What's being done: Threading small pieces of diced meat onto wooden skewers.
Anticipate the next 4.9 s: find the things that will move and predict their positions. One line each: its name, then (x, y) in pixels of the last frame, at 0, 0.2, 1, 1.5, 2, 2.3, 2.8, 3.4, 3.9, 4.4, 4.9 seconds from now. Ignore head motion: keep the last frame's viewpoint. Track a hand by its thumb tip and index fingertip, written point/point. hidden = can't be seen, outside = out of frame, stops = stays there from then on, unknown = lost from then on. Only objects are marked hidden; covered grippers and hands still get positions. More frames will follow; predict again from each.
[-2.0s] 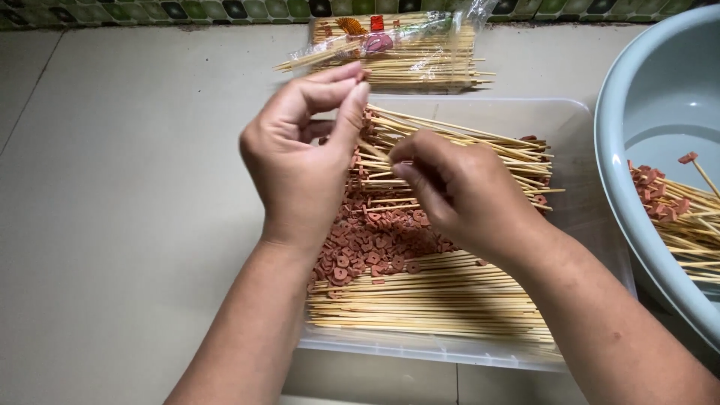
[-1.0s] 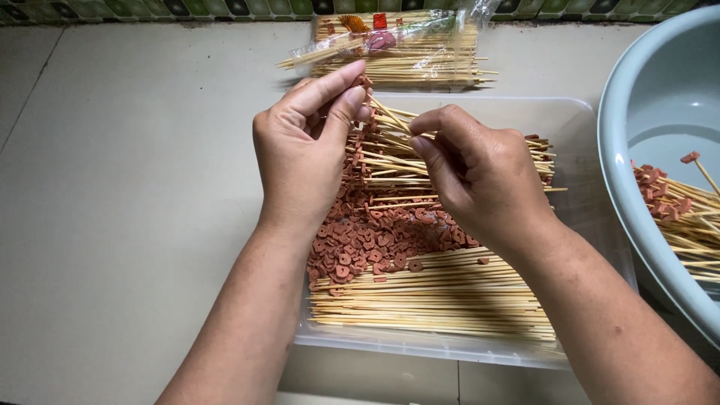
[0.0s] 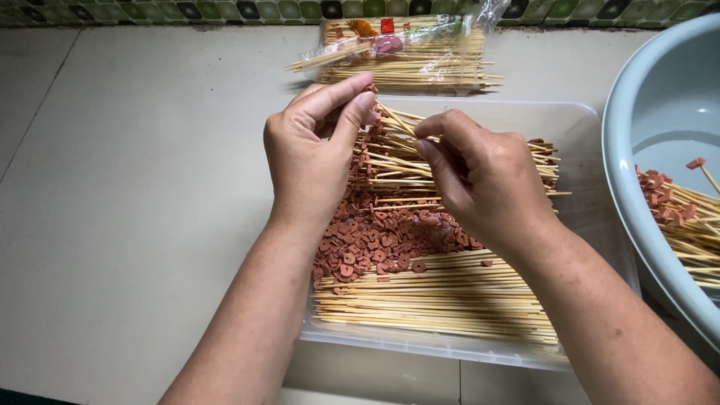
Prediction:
wooden skewer: (403, 126) (402, 127) (404, 126) (431, 98) (427, 105) (425, 109) (419, 111) (415, 113) (406, 120) (401, 127) (408, 128)
left hand: (370, 103)/(369, 79) (369, 104)/(367, 78) (376, 105)/(370, 85) (387, 171)/(402, 164) (354, 257)/(345, 225) (347, 255)/(343, 224) (344, 248)/(340, 233) (389, 211)/(396, 221) (382, 115)/(385, 92) (375, 103)/(376, 87) (382, 106)/(384, 86)
right hand: (425, 150)/(416, 138) (424, 152)/(417, 143) (424, 149)/(417, 143) (451, 124)/(442, 124) (446, 129)/(439, 130) (443, 133)/(437, 128) (438, 136)/(433, 134) (436, 140)/(430, 134) (431, 147)/(414, 133) (431, 155)/(409, 132) (434, 152)/(411, 130)

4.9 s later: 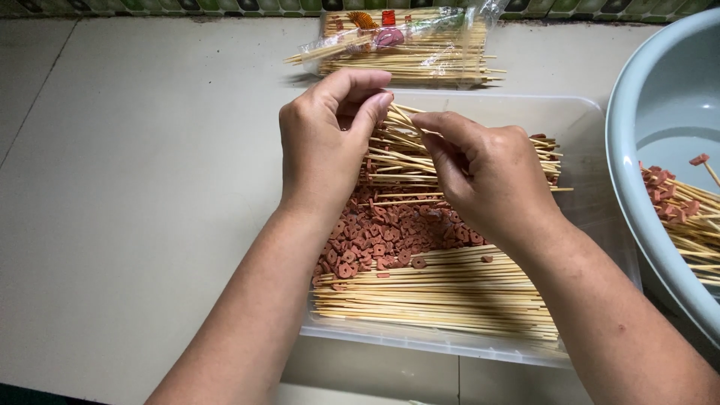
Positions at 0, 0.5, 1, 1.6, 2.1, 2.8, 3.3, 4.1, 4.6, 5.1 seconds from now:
wooden skewer: (409, 121) (414, 122) (474, 116) (457, 120) hidden hidden hidden hidden hidden hidden
small reddish meat piece: (388, 94) (378, 91) (368, 87) (374, 98) hidden hidden hidden hidden hidden hidden
wooden skewer: hidden hidden hidden hidden hidden hidden hidden (451, 278) (400, 176) (407, 131)
left hand: (383, 99)/(386, 79) (393, 103)/(392, 96) (370, 94)/(370, 76) (375, 107)/(375, 87) (377, 111)/(375, 92) (351, 237)/(355, 237) (346, 224)/(355, 229) (324, 229)/(350, 215) (355, 138)/(374, 122) (362, 106)/(358, 84)
right hand: (435, 146)/(413, 123) (441, 146)/(416, 123) (474, 121)/(465, 114) (474, 125)/(469, 126) (465, 129)/(460, 123) (425, 296)/(436, 288) (422, 303)/(444, 293) (411, 274)/(432, 272) (417, 192)/(410, 197) (428, 154)/(413, 138)

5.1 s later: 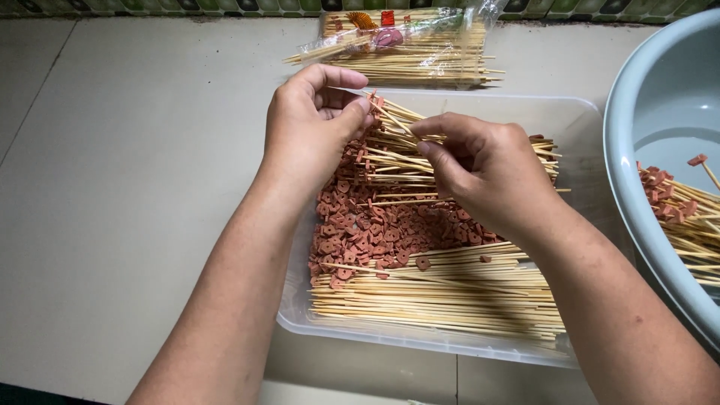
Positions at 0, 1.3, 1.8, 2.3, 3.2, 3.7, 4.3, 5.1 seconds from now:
wooden skewer: (407, 130) (456, 123) (463, 129) hidden hidden hidden hidden hidden
wooden skewer: hidden hidden hidden hidden (405, 283) (449, 299) (390, 245) (406, 124)
left hand: (362, 106)/(358, 84) (378, 99)/(374, 87) (377, 118)/(362, 82) (353, 229)/(359, 238) (370, 243)/(371, 238) (356, 239)/(370, 244) (365, 235)/(378, 227) (365, 106)/(365, 94)
right hand: (428, 154)/(412, 137) (457, 126)/(448, 108) (469, 141)/(458, 131) (406, 299)/(411, 294) (415, 317)/(441, 307) (408, 298)/(438, 305) (403, 251)/(427, 267) (429, 150)/(415, 138)

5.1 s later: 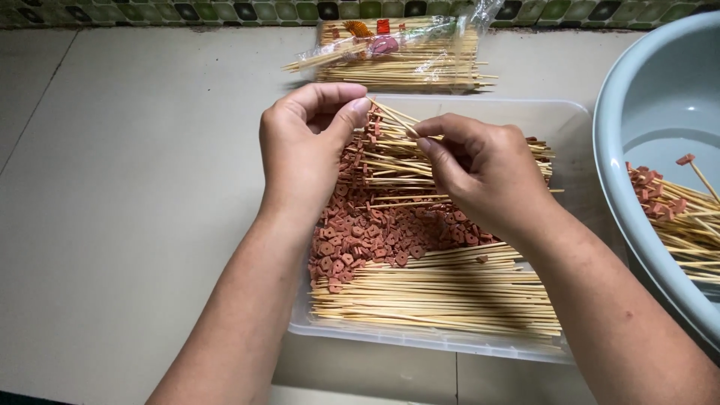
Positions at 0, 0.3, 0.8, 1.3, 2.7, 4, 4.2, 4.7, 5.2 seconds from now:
wooden skewer: hidden hidden hidden hidden hidden hidden hidden (441, 304) (384, 191)
left hand: (362, 108)/(362, 95) (364, 103)/(358, 90) (366, 109)/(364, 97) (375, 111)/(370, 96) (416, 229)/(409, 239) (398, 252)/(404, 243) (403, 244)/(405, 239) (413, 224)/(422, 221) (374, 116)/(384, 106)
right hand: (425, 150)/(411, 139) (426, 153)/(412, 143) (428, 155)/(414, 139) (427, 151)/(414, 132) (427, 322)/(430, 310) (425, 314)/(429, 313) (424, 314)/(436, 312) (417, 309)/(433, 309) (404, 209)/(396, 217)

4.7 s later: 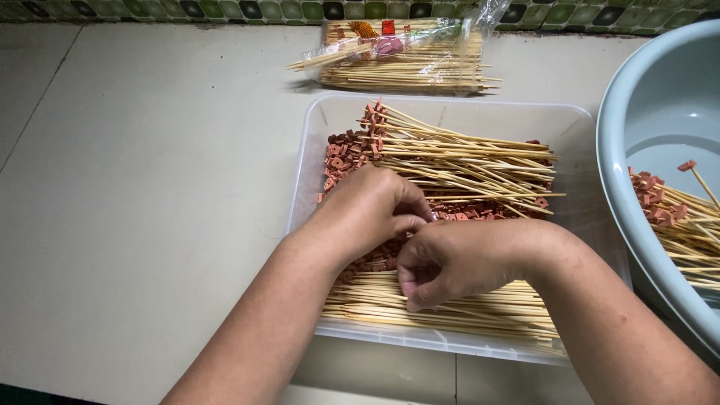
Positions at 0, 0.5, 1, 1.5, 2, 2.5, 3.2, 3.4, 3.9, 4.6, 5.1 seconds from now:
wooden skewer: (443, 306) (387, 193) (396, 127) (394, 130) (396, 131) (400, 131) (440, 135) (441, 133) (472, 129) (458, 121) (468, 135)
small reddish meat piece: hidden hidden (358, 95) (349, 91) (358, 97) (367, 103) (379, 101) (377, 101) (382, 110) (370, 117) hidden
left hand: (416, 226)/(424, 223) (378, 119)/(388, 109) (355, 104)/(358, 93) (351, 102)/(346, 87) (356, 105)/(348, 85) (363, 111)/(361, 96) (357, 112)/(356, 90) (367, 109)/(359, 92) (374, 113)/(376, 111) (357, 101)/(355, 131) (387, 116)/(381, 148)
right hand: (419, 311)/(435, 310) (407, 211)/(399, 219) (425, 153)/(409, 139) (422, 155)/(406, 140) (424, 154)/(408, 139) (428, 155)/(409, 137) (434, 139)/(431, 127) (441, 135)/(429, 131) (442, 133)/(447, 134) (457, 126)/(452, 125) (458, 136)/(453, 135)

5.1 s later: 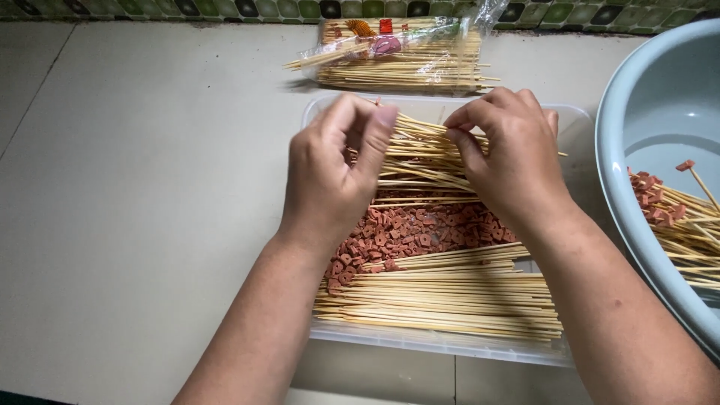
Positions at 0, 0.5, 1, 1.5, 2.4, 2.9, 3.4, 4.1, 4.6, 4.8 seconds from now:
left hand: (388, 115)/(381, 147) (409, 254)/(416, 244) (396, 249)/(403, 240) (396, 257)/(406, 249) (400, 242)/(404, 246) (400, 238)/(407, 242) (398, 235)/(392, 236) (357, 245)/(363, 243) (356, 248)/(366, 254) (357, 263)/(366, 257)
right hand: (457, 135)/(453, 134) (421, 175)/(429, 181) (432, 326)/(433, 314) (431, 325)/(436, 322) (427, 316)/(440, 317) (425, 321)/(437, 317) stops

